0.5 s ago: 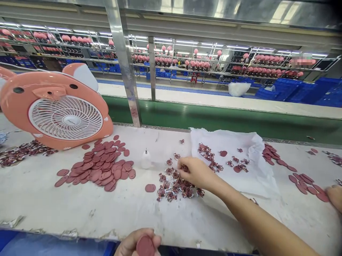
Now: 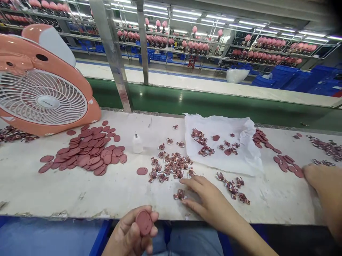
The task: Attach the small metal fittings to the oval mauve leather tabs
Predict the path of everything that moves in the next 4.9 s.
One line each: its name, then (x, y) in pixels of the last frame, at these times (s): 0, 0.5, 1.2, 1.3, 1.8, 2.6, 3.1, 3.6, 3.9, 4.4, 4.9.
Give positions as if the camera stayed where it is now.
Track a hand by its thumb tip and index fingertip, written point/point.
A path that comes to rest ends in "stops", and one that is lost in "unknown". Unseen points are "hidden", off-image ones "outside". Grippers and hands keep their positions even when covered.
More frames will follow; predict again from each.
oval mauve leather tab: hidden (146, 223) (155, 228) (156, 230) (155, 239) (157, 239) (157, 236) (154, 231) (153, 230) (149, 233) (150, 232)
small metal fitting: (180, 194) (184, 187) (173, 215) (173, 213) (165, 231) (160, 239) (156, 239) (151, 230) (150, 230) (147, 233) (149, 234)
right hand: (185, 203)/(179, 188) (186, 190)/(179, 185) (176, 216)/(169, 209) (177, 213)/(169, 206) (172, 237)/(162, 228) (171, 243)/(155, 240) (167, 243)/(155, 242) (162, 232)/(146, 234) (161, 233)/(145, 236) (157, 233)/(146, 238) (160, 236)/(145, 239)

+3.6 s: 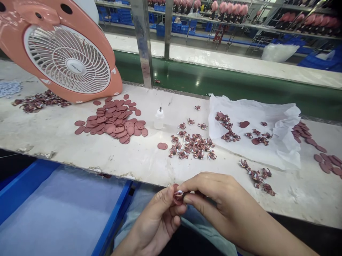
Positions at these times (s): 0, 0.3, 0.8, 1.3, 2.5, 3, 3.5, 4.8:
oval mauve leather tab: (177, 196) (176, 194) (174, 196) (175, 196) (173, 196) (170, 196) (167, 167) hidden
small metal fitting: (179, 194) (177, 194) (174, 196) (177, 197) (173, 193) (172, 192) (164, 177) (103, 183)
left hand: (175, 189)/(177, 194) (174, 187)/(177, 192) (170, 185)/(177, 191) (172, 188)/(175, 193) (168, 188)/(172, 191) (167, 186)/(170, 194) (163, 182)/(163, 180) (109, 181)/(108, 183)
right hand: (189, 198)/(175, 196) (188, 198)/(174, 198) (183, 197)/(173, 199) (186, 200)/(174, 200) (180, 200)/(169, 193) (178, 197)/(164, 192) (173, 183)/(165, 180) unknown

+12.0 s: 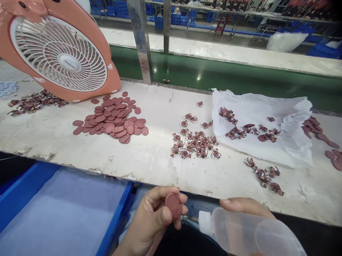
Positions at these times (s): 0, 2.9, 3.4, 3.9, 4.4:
oval mauve leather tab: (173, 205) hidden hidden outside (148, 245)
small metal fitting: (166, 81) hidden (222, 79) (241, 81) (242, 144)

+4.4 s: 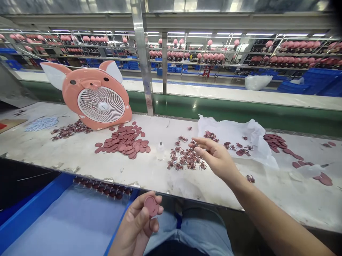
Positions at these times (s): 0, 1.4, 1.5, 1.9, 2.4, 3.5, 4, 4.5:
oval mauve leather tab: (151, 207) (173, 197) (173, 197) (175, 199) (175, 202) (176, 202) stops
small metal fitting: (193, 145) (177, 190) (177, 191) (178, 196) (177, 197) (177, 199) stops
left hand: (150, 205)/(152, 194) (168, 192)/(177, 196) (169, 192)/(178, 197) (170, 194)/(179, 198) (171, 195)/(180, 201) (172, 195)/(179, 203) (177, 199)/(182, 205) (176, 197)/(181, 202)
right hand: (196, 148)/(192, 141) (181, 198)/(173, 188) (182, 200)/(173, 189) (183, 202)/(177, 200) (182, 202)/(174, 200) (183, 203)/(175, 203) (186, 207)/(176, 204) (185, 205)/(179, 206)

